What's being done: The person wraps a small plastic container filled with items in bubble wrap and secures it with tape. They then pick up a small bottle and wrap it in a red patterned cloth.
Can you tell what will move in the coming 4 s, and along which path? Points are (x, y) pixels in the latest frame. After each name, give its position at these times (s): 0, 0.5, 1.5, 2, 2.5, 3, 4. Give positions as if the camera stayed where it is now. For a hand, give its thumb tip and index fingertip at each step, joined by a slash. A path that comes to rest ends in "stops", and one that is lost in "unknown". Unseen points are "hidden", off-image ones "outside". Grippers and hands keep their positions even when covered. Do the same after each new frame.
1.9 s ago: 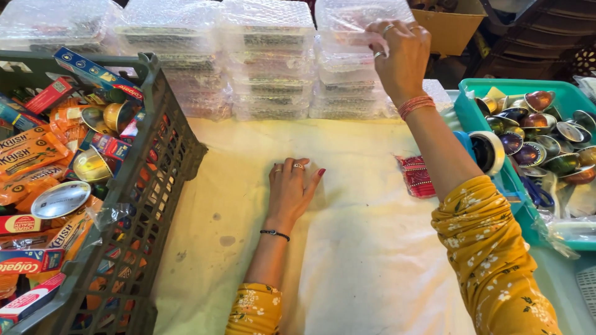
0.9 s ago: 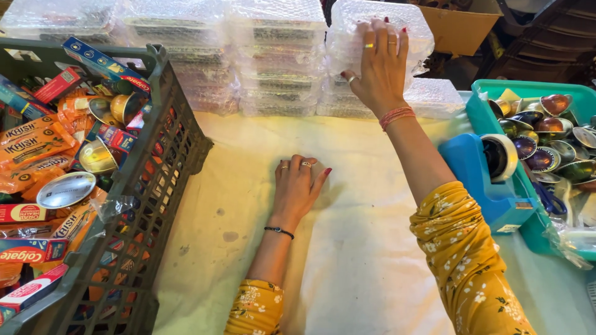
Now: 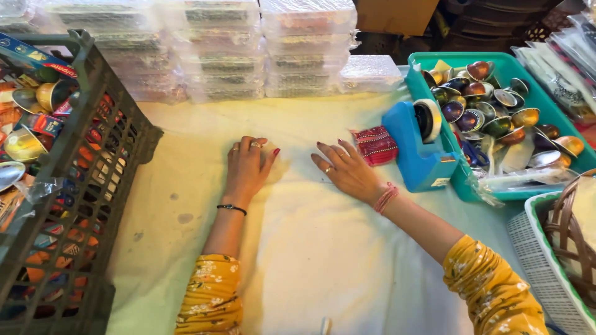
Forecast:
blue Colgate toothpaste box: (41, 125) (41, 125) (41, 125) (41, 125) (168, 136) (287, 146) (315, 174)
wide silver-lidded coffee capsule: (7, 176) (17, 179) (38, 184) outside outside stops
left hand: (275, 153)/(264, 143) (232, 116)/(212, 99) (59, 182)/(29, 175) (8, 171)/outside (72, 133)/(41, 92) (279, 147)/(283, 138) (75, 79)/(30, 64)
right hand: (329, 170)/(315, 157) (338, 167)/(337, 152) (340, 168)/(337, 159) (340, 167)/(338, 158) (341, 168)/(338, 159) (330, 186)/(340, 144) (328, 186)/(330, 174)

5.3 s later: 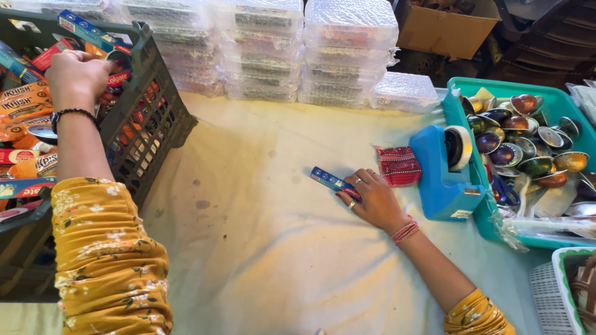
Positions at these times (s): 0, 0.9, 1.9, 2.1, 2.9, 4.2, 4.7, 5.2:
small dark green bottle: hidden hidden hidden hidden hidden (351, 140) (336, 172) (321, 179)
blue Colgate toothpaste box: (333, 182) (336, 182) (352, 159) (348, 161) (348, 163) hidden hidden hidden
blue Colgate toothpaste box: (116, 79) (311, 159) (336, 203) (337, 203) (330, 202) (330, 202) (347, 201) (278, 152)
copper coffee capsule with foil lid: (118, 61) (301, 145) (328, 185) (332, 187) (326, 183) (326, 183) (317, 173) (246, 160)
orange packet: hidden (299, 181) (329, 219) (331, 217) (45, 91) hidden hidden hidden
left hand: (115, 64)/(100, 63) (299, 152)/(292, 138) (323, 207)/(319, 161) (323, 230)/(325, 167) (66, 126)/(43, 93) (103, 136)/(79, 125) (336, 220)/(346, 192) (294, 175)/(284, 147)
right hand: (340, 194)/(347, 184) (342, 194)/(347, 182) (361, 172)/(364, 160) (357, 175)/(361, 162) (356, 178)/(361, 160) (369, 148)/(370, 143) (356, 180)/(353, 169) (349, 187)/(339, 169)

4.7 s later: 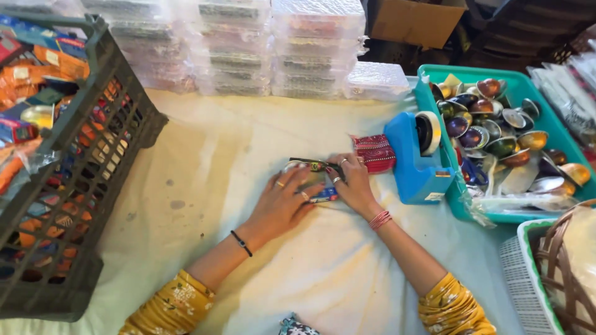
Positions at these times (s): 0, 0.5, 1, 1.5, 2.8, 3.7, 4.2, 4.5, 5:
red patterned cloth: (374, 154) (374, 154) (364, 147) (311, 171) (314, 165) (320, 159) (312, 162) (297, 166) (298, 162)
small dark green bottle: (312, 166) (297, 174) (304, 176) (290, 185) (294, 184) (297, 180) (294, 177) (296, 168) (290, 180)
blue Colgate toothpaste box: (323, 195) (251, 149) (236, 162) stops
copper coffee capsule with foil lid: (292, 168) (219, 159) (222, 152) stops
left hand: (314, 213)/(321, 185) (269, 172)/(256, 144) (290, 192)/(293, 173) (289, 196)/(289, 178) (292, 196)/(290, 179) (290, 190)/(287, 179) (288, 187)/(288, 172) (290, 194)/(287, 174) (286, 194)/(288, 176)
right hand: (332, 173)/(329, 162) (325, 180)/(314, 162) (363, 163)/(357, 154) (309, 189)/(300, 179) (316, 193)/(306, 181) (326, 185)/(313, 169) (323, 195)/(307, 173) (306, 199)/(294, 182) (305, 189)/(292, 170)

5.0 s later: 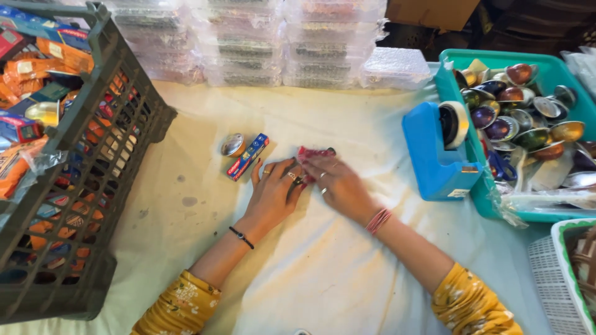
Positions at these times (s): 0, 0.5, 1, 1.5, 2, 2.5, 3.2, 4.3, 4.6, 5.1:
red patterned cloth: (313, 155) (322, 153) (319, 156) (318, 157) (315, 161) (322, 154) (317, 155) (345, 158) (341, 164) (310, 155)
right hand: (319, 184)/(306, 164) (327, 175)/(313, 161) (330, 171)/(321, 153) (329, 178)/(316, 160) (319, 187)/(305, 174) (323, 176)/(309, 164) (329, 174)/(315, 162) (361, 159)/(354, 144) (363, 142)/(351, 143) (317, 190)/(308, 177)

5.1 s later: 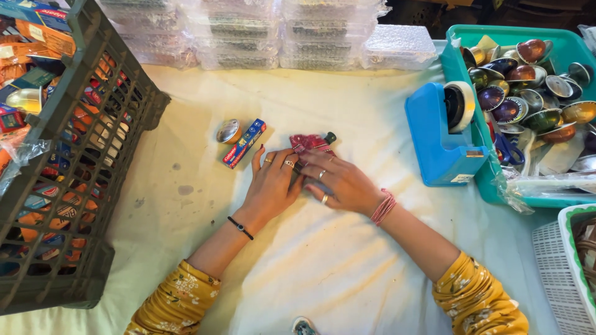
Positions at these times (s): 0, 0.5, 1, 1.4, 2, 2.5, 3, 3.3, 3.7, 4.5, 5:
red patterned cloth: (310, 144) (317, 146) (323, 142) (323, 142) (322, 143) (313, 151) (320, 150) (337, 140) (337, 132) (323, 166) (338, 146)
small dark green bottle: (307, 156) (300, 167) (304, 162) (306, 160) (306, 162) (312, 155) (299, 155) (322, 163) (325, 166) (310, 142) (308, 137)
left hand: (301, 179)/(298, 159) (300, 178)/(296, 159) (302, 178)/(298, 160) (302, 177)/(298, 158) (302, 177)/(298, 159) (300, 176)/(297, 160) (280, 153)/(286, 157) (304, 166)/(314, 167) (313, 181)/(316, 155) (304, 168)/(304, 145) (296, 159)/(299, 144)
right hand: (318, 180)/(308, 167) (319, 186)/(307, 176) (323, 164)/(316, 150) (325, 160)/(321, 146) (330, 165)/(316, 155) (326, 170)/(313, 159) (329, 159)/(319, 142) (346, 140)/(336, 135) (351, 139)/(340, 133) (328, 154)/(318, 161) (351, 157)/(354, 134)

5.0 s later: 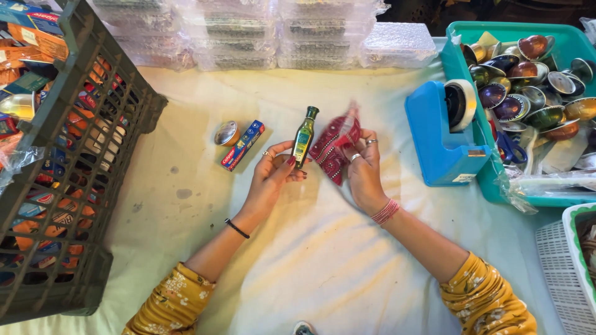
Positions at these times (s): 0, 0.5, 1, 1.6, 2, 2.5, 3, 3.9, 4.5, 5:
red patterned cloth: (335, 147) (332, 149) (316, 153) (323, 158) (322, 155) (321, 156) (331, 154) (311, 171) (320, 153) (325, 150)
small dark green bottle: (304, 139) (304, 138) (304, 140) (319, 154) (317, 152) (311, 147) (317, 157) (306, 149) (318, 150) (320, 167)
left hand: (292, 162)/(295, 146) (290, 161)/(294, 145) (300, 168)/(298, 149) (307, 174)/(309, 160) (312, 180)/(311, 153) (304, 174)/(297, 153) (305, 173)/(310, 148) (305, 179)/(296, 162) (308, 181)/(304, 158) (312, 184)/(309, 189)
right hand: (348, 158)/(351, 135) (348, 152)/(343, 146) (326, 159)/(319, 154) (322, 159)/(320, 144) (323, 159)/(317, 146) (318, 165)/(310, 160) (332, 150)/(323, 138) (311, 169)/(306, 156) (322, 154)/(319, 135) (329, 149)/(314, 146)

